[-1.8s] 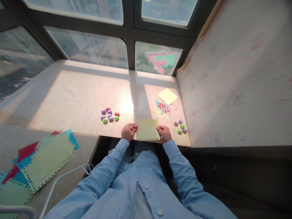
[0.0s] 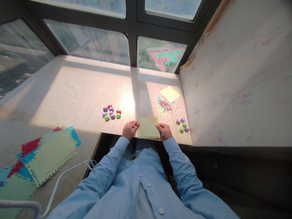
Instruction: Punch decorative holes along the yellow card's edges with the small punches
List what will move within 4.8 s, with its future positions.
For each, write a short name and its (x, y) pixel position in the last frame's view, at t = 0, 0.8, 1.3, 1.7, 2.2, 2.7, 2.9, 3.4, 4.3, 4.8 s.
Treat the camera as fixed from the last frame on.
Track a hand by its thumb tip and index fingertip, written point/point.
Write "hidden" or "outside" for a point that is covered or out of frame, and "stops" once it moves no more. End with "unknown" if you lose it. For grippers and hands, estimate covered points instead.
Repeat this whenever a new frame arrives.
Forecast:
left hand: (136, 126)/(138, 122) (139, 126)/(140, 124) (138, 124)/(139, 123) (138, 125)/(139, 123) (138, 125)/(139, 123) (139, 125)/(138, 123) (139, 125)/(138, 124) (139, 125)/(138, 122) (142, 119)/(134, 126) (144, 123)/(135, 125)
right hand: (156, 125)/(156, 128) (147, 129)/(147, 123) (147, 128)/(147, 123) (147, 128)/(147, 124) (147, 128)/(146, 123) (147, 128)/(147, 123) (147, 128)/(147, 123) (149, 127)/(150, 121) (160, 125)/(158, 125) (158, 126)/(156, 126)

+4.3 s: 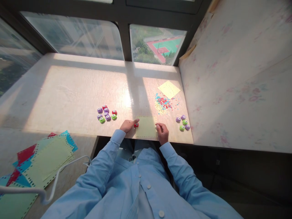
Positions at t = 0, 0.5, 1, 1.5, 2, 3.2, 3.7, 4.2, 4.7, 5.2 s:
small red craft punch: (136, 125) (137, 126) (136, 125) (133, 125) (132, 124) (162, 128) (161, 123) (160, 122) stops
left hand: (139, 119)/(131, 128) (141, 124)/(132, 127) (140, 124)/(134, 126) (135, 120)/(131, 123) (135, 126)/(134, 123) (154, 134)/(155, 129) (155, 131)/(152, 124) stops
right hand: (158, 125)/(156, 125) (156, 126)/(154, 126) (156, 127)/(154, 126) (156, 127)/(153, 126) (156, 128)/(153, 126) (160, 131)/(161, 126) (160, 125)/(158, 120) (159, 123)/(157, 119) (158, 125)/(156, 120) (157, 124)/(158, 122)

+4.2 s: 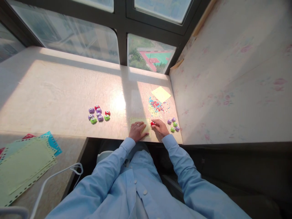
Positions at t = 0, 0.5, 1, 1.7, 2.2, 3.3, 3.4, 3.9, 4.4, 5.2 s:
right hand: (152, 125)/(150, 121) (151, 127)/(150, 122) (150, 126)/(152, 124) (151, 127)/(150, 125) (151, 127)/(150, 125) (151, 127)/(150, 125) (151, 127)/(150, 125) (151, 122)/(154, 125) (148, 124)/(154, 125) unknown

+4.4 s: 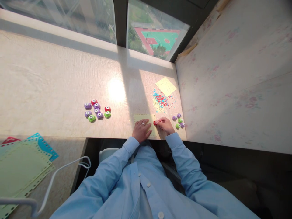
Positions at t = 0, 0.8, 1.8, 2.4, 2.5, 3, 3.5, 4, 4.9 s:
small red craft punch: (156, 123) hidden (168, 122) stops
left hand: (151, 130)/(151, 125) (151, 130)/(151, 126) (150, 130)/(151, 127) (150, 130)/(150, 126) (151, 130)/(151, 126) (150, 118)/(149, 124) (149, 120)/(148, 123) stops

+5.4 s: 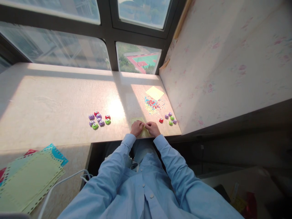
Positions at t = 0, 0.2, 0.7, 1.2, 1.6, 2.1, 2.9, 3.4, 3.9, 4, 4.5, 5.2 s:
small green craft punch: (108, 122) (108, 122) (108, 122) (108, 122) (108, 122) (108, 122) (108, 122) (108, 123) (125, 131) (126, 130) (129, 129) (129, 128)
left hand: (143, 123)/(143, 127) (143, 123)/(143, 127) (142, 123)/(143, 126) (143, 122)/(144, 126) (144, 126)/(145, 126) (145, 130)/(146, 129) (106, 126)/(105, 123) (110, 123)/(108, 121) (126, 132)/(126, 130) (128, 132)/(128, 130) (130, 131)/(129, 128) (129, 130)/(129, 127)
right hand: (145, 125)/(145, 127) (145, 126)/(145, 127) (151, 124)/(152, 126) (154, 119)/(155, 119) (157, 126)/(157, 125) (157, 126)/(157, 122) (159, 127)/(157, 126) (159, 128)/(157, 127) (158, 128)/(156, 126) (157, 129)/(156, 126) (154, 128)/(154, 126) (151, 127)/(151, 129)

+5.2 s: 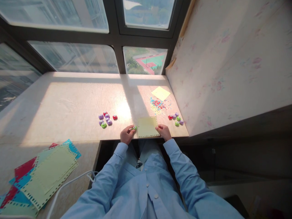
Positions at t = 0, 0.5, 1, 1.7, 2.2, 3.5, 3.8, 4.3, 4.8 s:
left hand: (134, 130)/(134, 126) (133, 130)/(134, 126) (134, 130)/(134, 126) (135, 130)/(134, 127) (135, 129)/(135, 127) (136, 130)/(136, 129) (136, 129)/(136, 129) (136, 130)/(136, 128) (132, 126)/(130, 132)
right hand: (156, 128)/(155, 129) (155, 128)/(154, 129) (155, 128)/(154, 129) (154, 128)/(153, 128) (145, 131)/(144, 126) (145, 130)/(144, 126) (145, 131)/(143, 126) (146, 130)/(144, 126) (161, 122)/(159, 122)

